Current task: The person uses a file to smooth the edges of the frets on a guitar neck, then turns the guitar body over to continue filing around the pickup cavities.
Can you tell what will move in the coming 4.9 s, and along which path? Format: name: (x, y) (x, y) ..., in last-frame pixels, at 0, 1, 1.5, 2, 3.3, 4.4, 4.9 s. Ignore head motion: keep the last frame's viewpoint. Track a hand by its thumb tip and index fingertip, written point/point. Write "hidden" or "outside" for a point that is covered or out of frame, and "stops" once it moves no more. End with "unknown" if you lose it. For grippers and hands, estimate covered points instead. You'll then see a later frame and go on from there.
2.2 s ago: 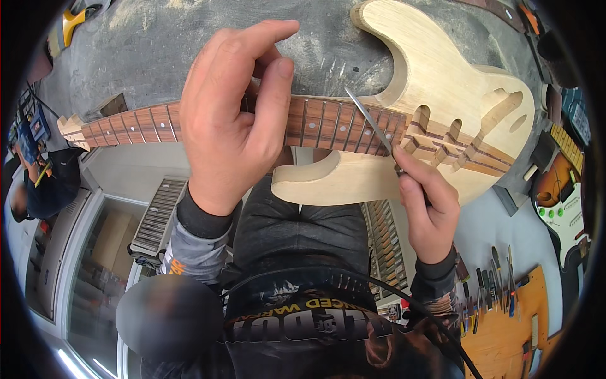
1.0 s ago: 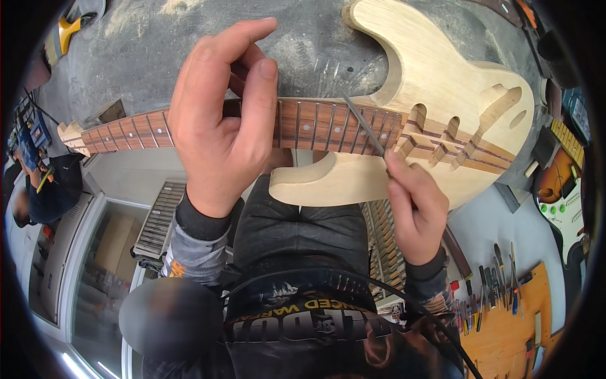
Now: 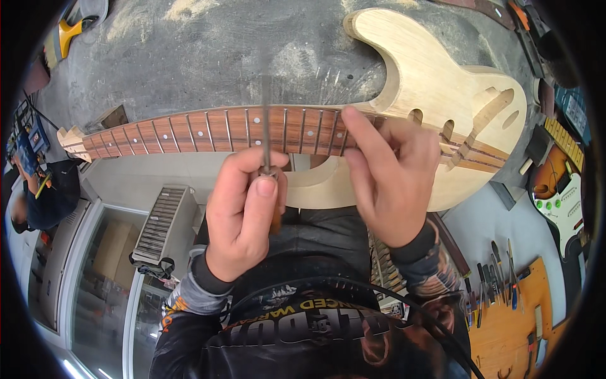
metal file with wooden handle: (267, 152) (332, 135) (328, 145) (323, 150) (325, 144) (397, 156) (382, 132)
left hand: (268, 182)/(275, 149) (295, 172)/(313, 140) (297, 182)/(313, 145) (296, 185)/(308, 151) (298, 188)/(314, 153) (313, 60)/(308, 44) (299, 62)/(298, 43)
right hand: (360, 159)/(350, 118) (365, 156)/(366, 124) (363, 156)/(363, 124) (364, 155)/(366, 123) (365, 155)/(366, 124) (416, 185)/(405, 160) (412, 173)/(398, 140)

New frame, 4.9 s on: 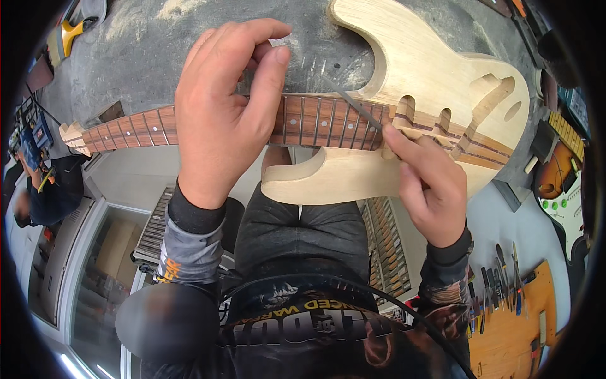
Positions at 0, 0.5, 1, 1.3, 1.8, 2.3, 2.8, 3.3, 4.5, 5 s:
metal file with wooden handle: (375, 124) (368, 121) (379, 153) (353, 120) (371, 130) (393, 155) (390, 149) (385, 139) (309, 145) (323, 136)
right hand: (408, 168)/(391, 132) (396, 175)/(382, 130) (388, 194)/(385, 159) (382, 177)/(368, 129) (391, 181)/(383, 138) (410, 191)/(401, 162) (402, 188)/(400, 151) (395, 180)/(394, 140) (364, 156)/(360, 110) (365, 151)/(359, 114)

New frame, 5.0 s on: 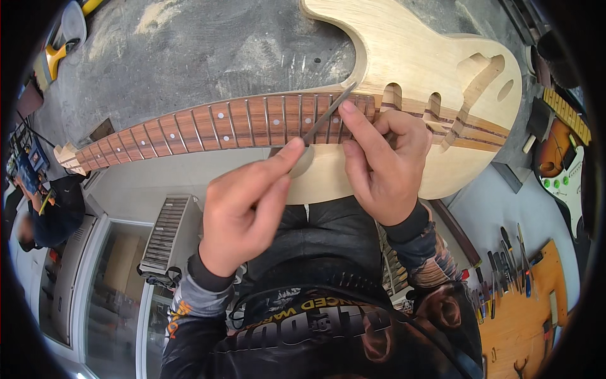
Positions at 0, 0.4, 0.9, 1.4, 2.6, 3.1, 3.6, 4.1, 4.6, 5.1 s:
metal file with wooden handle: (311, 134) (300, 149) (299, 150) (299, 139) (323, 126) (336, 129) (330, 126) (328, 127) (360, 115) (389, 137)
left hand: (277, 176)/(289, 145) (275, 189)/(285, 154) (269, 192)/(279, 156) (277, 187)/(287, 148) (289, 171)/(304, 131) (294, 170)/(314, 134) (283, 170)/(311, 132) (284, 174)/(307, 135) (364, 151)/(365, 121) (227, 59)/(225, 40)
right hand: (356, 144)/(344, 107) (355, 146)/(345, 107) (353, 146)/(347, 108) (353, 145)/(347, 107) (358, 147)/(358, 105) (357, 145)/(365, 104) (357, 147)/(359, 105) (358, 147)/(361, 107) (374, 177)/(374, 118) (415, 174)/(399, 146)

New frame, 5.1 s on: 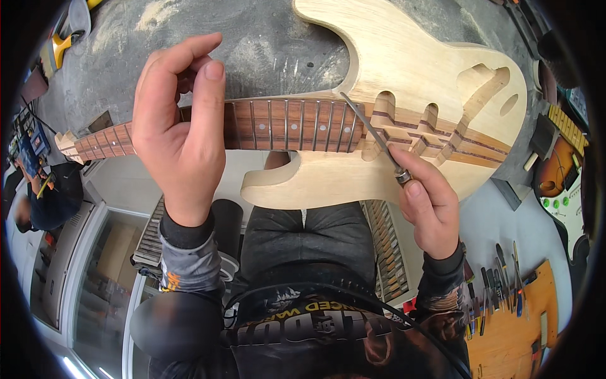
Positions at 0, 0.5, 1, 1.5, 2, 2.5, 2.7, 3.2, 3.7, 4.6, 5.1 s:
metal file with wooden handle: (383, 147) (365, 124) (341, 115) (374, 136) (386, 144) (363, 113) (385, 138) (375, 128) (387, 146) (305, 158) (300, 150)
left hand: (215, 62)/(215, 42) (232, 64)/(229, 37) (227, 64)/(220, 32) (225, 63)/(215, 27) (218, 65)/(207, 26) stops
right hand: (407, 187)/(394, 157) (398, 172)/(378, 129) (395, 164)/(368, 123) (393, 183)/(382, 140) (404, 184)/(394, 147) (404, 164)/(384, 121) (402, 181)/(390, 140) (396, 172)/(383, 128) (403, 186)/(390, 151) (313, 217)/(322, 152) (358, 155)/(356, 113)

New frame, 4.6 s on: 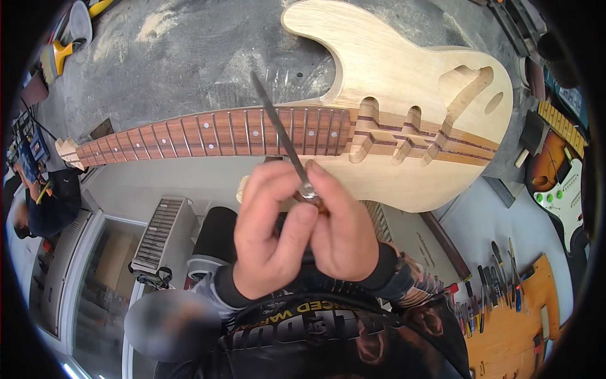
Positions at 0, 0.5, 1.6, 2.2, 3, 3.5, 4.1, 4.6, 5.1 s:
metal file with wooden handle: (295, 161) (291, 154) (301, 154) (315, 141) (265, 130) (195, 188) (172, 268) (146, 280) (118, 264)
left hand: (313, 209)/(306, 172) (263, 181)/(279, 150) (280, 197)/(288, 161) (282, 182)/(296, 151) (252, 178)/(256, 141) (192, 224)/(190, 190) (188, 286)/(180, 267) (156, 294)/(145, 269) (123, 277)/(120, 255)
right hand: (305, 217)/(310, 155) (347, 157)/(342, 118) (353, 157)/(343, 121) (346, 158)/(341, 121) (354, 151)/(352, 114) (361, 129)/(359, 101) (346, 102)/(345, 82) (350, 95)/(346, 77) (353, 102)/(353, 64)

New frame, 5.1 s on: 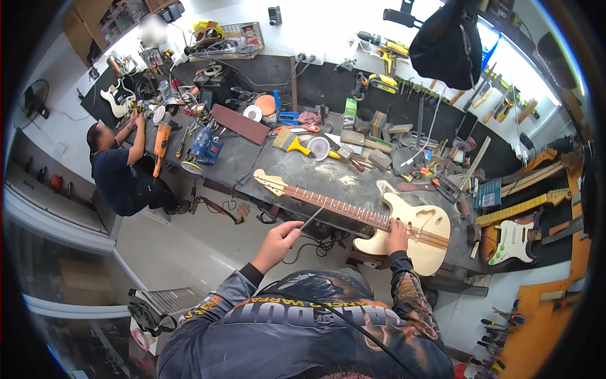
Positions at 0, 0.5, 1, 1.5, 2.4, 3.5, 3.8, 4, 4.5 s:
metal file with wooden handle: (305, 225) (319, 226) (330, 231) (340, 234) (345, 236) stops
left hand: (299, 231)/(303, 225) (315, 234)/(318, 230) (329, 238)/(330, 235) (338, 243)/(338, 240) (344, 242)/(345, 240) stops

